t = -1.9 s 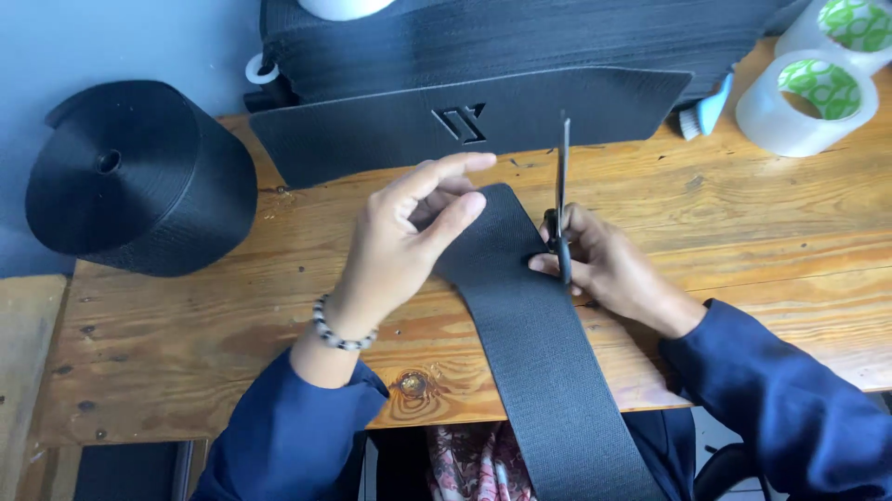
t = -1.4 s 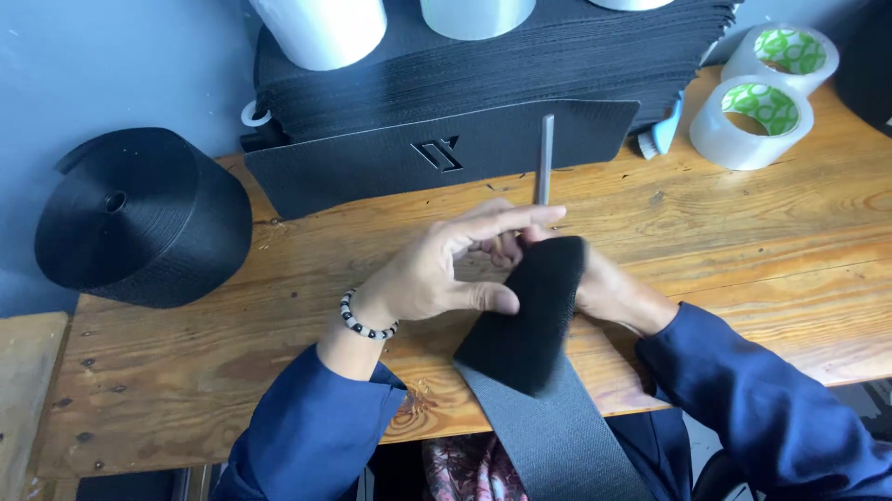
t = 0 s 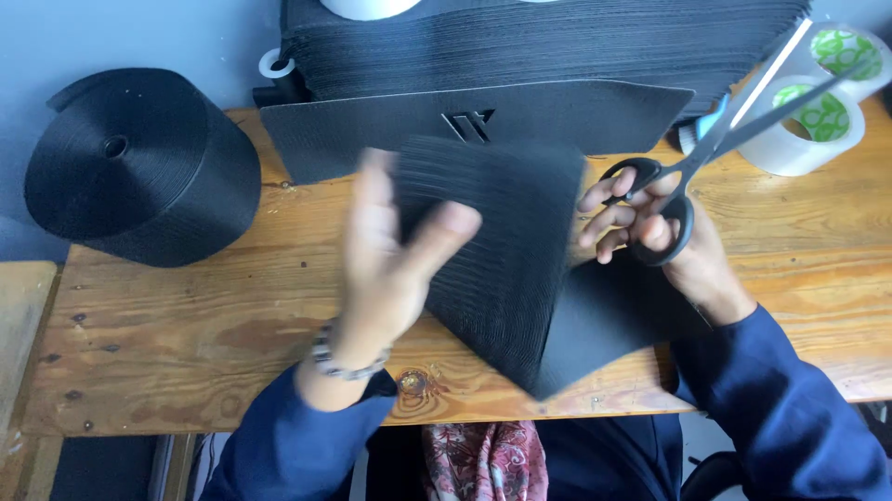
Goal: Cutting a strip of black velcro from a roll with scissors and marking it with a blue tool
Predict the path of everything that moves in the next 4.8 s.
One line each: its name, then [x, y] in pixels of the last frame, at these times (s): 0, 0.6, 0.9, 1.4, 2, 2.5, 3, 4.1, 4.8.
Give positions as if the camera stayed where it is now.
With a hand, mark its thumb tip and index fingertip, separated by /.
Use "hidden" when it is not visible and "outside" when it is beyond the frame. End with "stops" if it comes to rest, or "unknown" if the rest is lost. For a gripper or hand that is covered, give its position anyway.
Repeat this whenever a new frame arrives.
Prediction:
plain black velcro strip: [523, 327] [382, 195] [420, 314] [449, 287] [526, 391] [477, 373] [470, 361] [457, 370] [458, 385]
black-handled scissors: [701, 156] [688, 205] [731, 295] [718, 404] [608, 246] [566, 229] [533, 227] [538, 254] [532, 247]
left hand: [465, 207]/[423, 138] [267, 135]/[278, 73] [303, 193]/[364, 148] [361, 74]/[344, 3] [498, 234]/[494, 210] [466, 229]/[462, 212] [469, 224]/[467, 206] [460, 228]/[457, 209] [462, 235]/[456, 219]
right hand: [657, 234]/[617, 193] [671, 284]/[614, 228] [652, 357]/[660, 260] [606, 457]/[637, 388] [570, 284]/[572, 247] [540, 276]/[542, 253] [518, 277]/[529, 246] [543, 302]/[554, 276] [538, 293]/[558, 266]

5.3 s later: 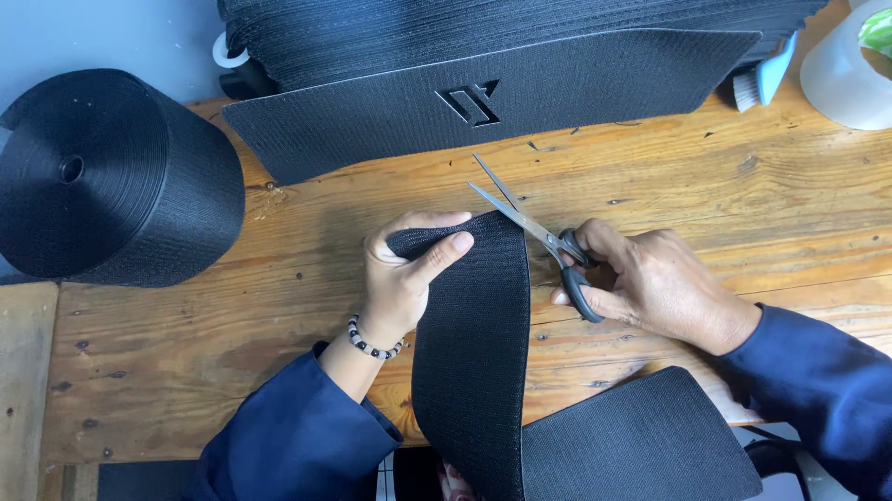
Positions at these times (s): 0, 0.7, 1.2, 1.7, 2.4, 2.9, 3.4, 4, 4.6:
plain black velcro strip: [471, 417] [469, 419] [469, 420] [470, 420] [478, 427] [475, 425] [490, 419] [512, 261] [542, 236]
black-handled scissors: [551, 241] [549, 237] [549, 237] [549, 236] [559, 230] [637, 186] [727, 175] stops
left hand: [471, 244]/[461, 227] [472, 242]/[463, 227] [471, 242]/[464, 226] [472, 242]/[464, 224] [481, 248]/[473, 223] [459, 235]/[470, 197] [435, 215]/[442, 192] [333, 160]/[316, 136] [377, 160]/[339, 117]
right hand: [559, 288]/[583, 258] [560, 285]/[577, 252] [560, 286]/[579, 252] [560, 282]/[582, 251] [574, 273]/[583, 252] [686, 216]/[676, 162] [777, 165]/[792, 156] [741, 280]/[599, 257] [669, 293]/[648, 258]

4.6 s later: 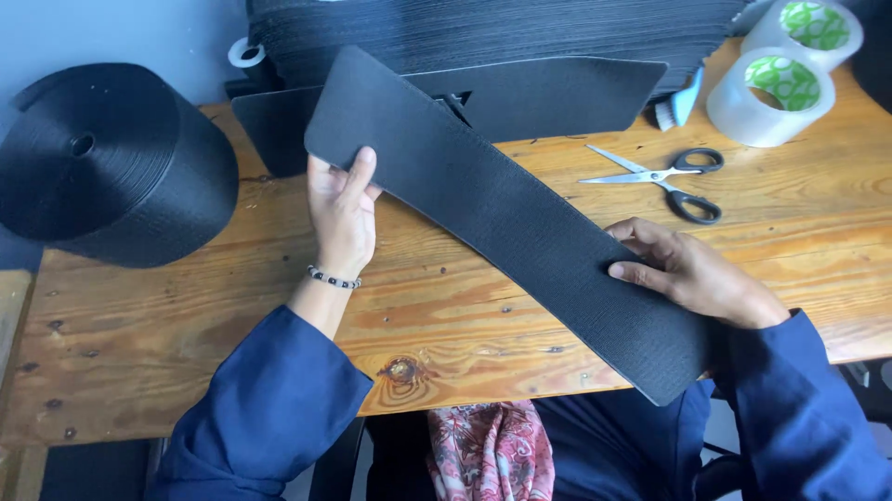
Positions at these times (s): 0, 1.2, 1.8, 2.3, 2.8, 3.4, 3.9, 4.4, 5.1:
plain black velcro strip: [509, 223] [493, 152] [453, 233] [472, 211] [421, 227] [458, 197] [328, 138] [320, 143] [313, 146]
black-handled scissors: [655, 175] [655, 175] [655, 175] [681, 171] [660, 161] [654, 161] [649, 160] [701, 131] [787, 83]
small blue brush: [680, 102] [680, 102] [680, 102] [680, 102] [680, 102] [680, 102] [680, 102] [680, 102] [665, 114]
left hand: [369, 152]/[338, 115] [305, 155]/[291, 134] [350, 187]/[353, 180] [363, 233]/[381, 205] [424, 277]/[441, 210] [364, 239]/[385, 169] [297, 200]/[348, 137] [286, 196]/[345, 133] [277, 187]/[313, 132]
right hand: [615, 274]/[597, 247] [639, 150]/[658, 144] [557, 258]/[573, 255] [651, 171]/[659, 162] [694, 127]/[695, 117] [681, 147]/[680, 125] [660, 166]/[644, 148] [796, 64]/[791, 57] [678, 131]/[680, 96]

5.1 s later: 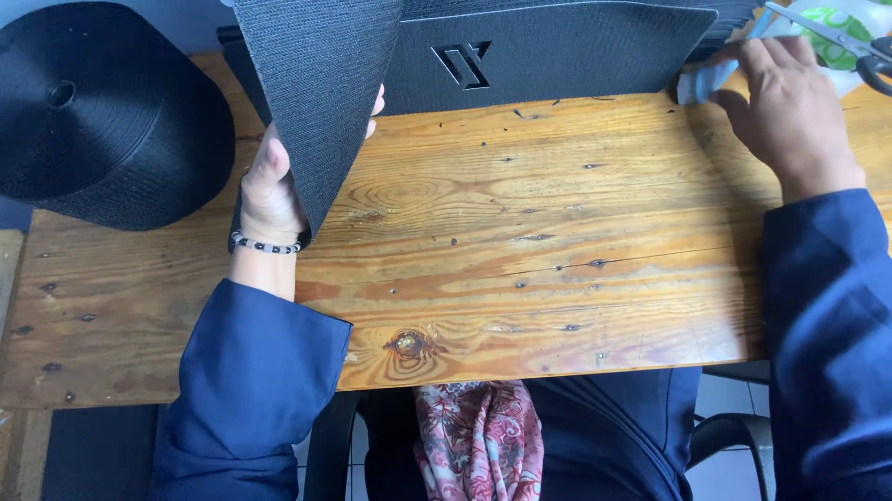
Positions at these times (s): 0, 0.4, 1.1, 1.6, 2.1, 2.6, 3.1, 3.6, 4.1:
plain black velcro strip: [318, 104] [319, 100] [322, 105] [326, 110] [336, 104] [335, 107] [341, 106] [342, 111] [345, 113]
small blue brush: [707, 79] [718, 76] [636, 109] [615, 100] [653, 101] [622, 89] [652, 88] [612, 170] [610, 87]
left hand: [279, 149]/[318, 89] [278, 147]/[323, 88] [282, 142]/[329, 87] [285, 141]/[336, 83] [293, 138]/[343, 84] [294, 139]/[340, 83] [297, 136]/[343, 81] [302, 139]/[347, 78] [305, 138]/[350, 79]
right hand: [715, 100]/[722, 61] [717, 96]/[723, 57] [650, 121]/[657, 105] [634, 109]/[620, 81] [677, 114]/[659, 99] [641, 98]/[628, 73] [665, 98]/[655, 71] [644, 173]/[619, 164] [624, 99]/[617, 76]

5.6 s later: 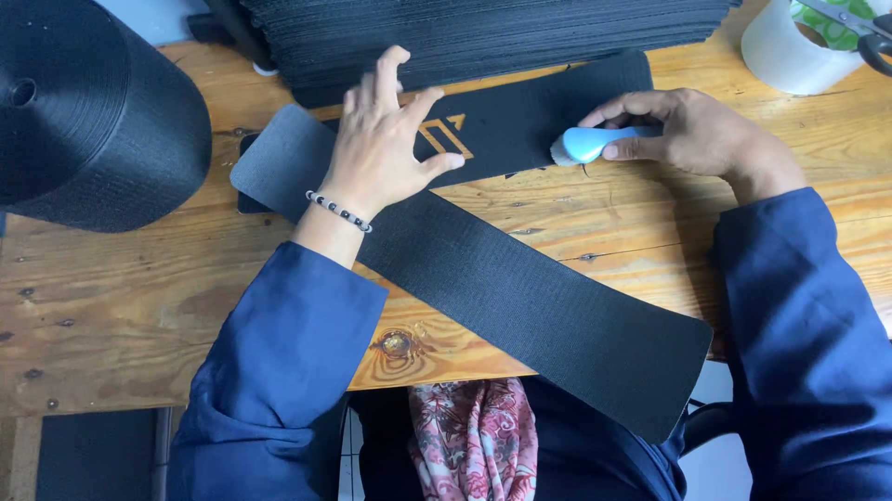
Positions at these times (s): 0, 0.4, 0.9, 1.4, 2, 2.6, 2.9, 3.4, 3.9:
small blue brush: [596, 142] [598, 148] [640, 148] [612, 136] [582, 81] [639, 61] [602, 57] [687, 65] [630, 71]
black strip with logo cutout: [446, 136] [437, 142] [426, 114] [410, 117] [346, 69] [388, 80] [390, 72] [405, 61] [432, 61]
left hand: [463, 159]/[436, 93] [465, 159]/[425, 106] [429, 102]/[420, 57] [432, 95]/[435, 81] [353, 42]/[334, 19] [383, 60]/[387, 25] [379, 51]/[381, 20] [388, 43]/[391, 12] [422, 39]/[420, 8]
right hand: [609, 157]/[585, 129] [611, 163]/[587, 138] [659, 157]/[627, 123] [627, 144]/[605, 116] [599, 98]/[580, 65] [665, 75]/[649, 51] [622, 66]/[608, 35] [715, 73]/[700, 49] [655, 76]/[644, 50]

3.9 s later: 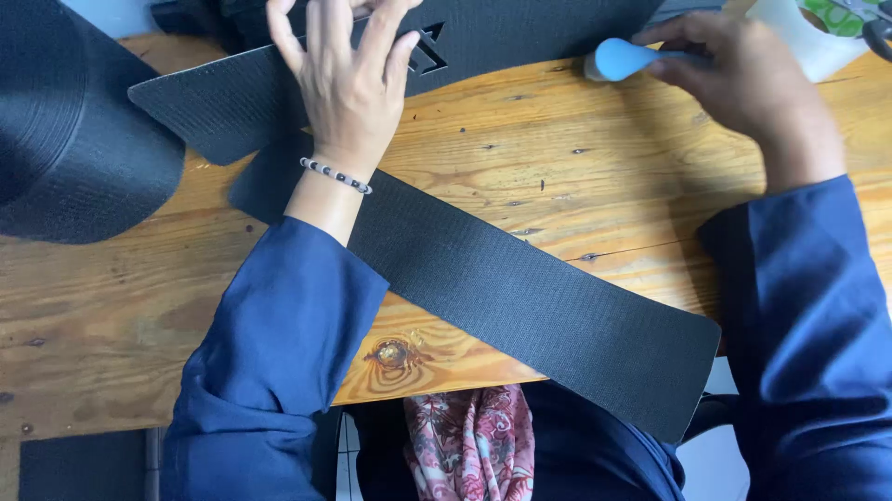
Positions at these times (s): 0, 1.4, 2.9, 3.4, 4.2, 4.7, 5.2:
plain black velcro strip: [477, 283] [439, 336] hidden [271, 111] [358, 101] [442, 111] [408, 157]
small blue brush: [630, 60] [485, 101] [486, 108] [644, 335] [574, 210] [762, 190] [725, 87]
black strip with logo cutout: [425, 50] [455, 42] stops
left hand: [412, 24]/outside [451, 322]/[454, 301] unknown
right hand: [656, 65]/[644, 38] [515, 113]/[489, 85] [517, 125]/[493, 100] [675, 330]/[640, 331] [583, 214]/[564, 199] [795, 162]/[780, 161] [737, 93]/[742, 72]

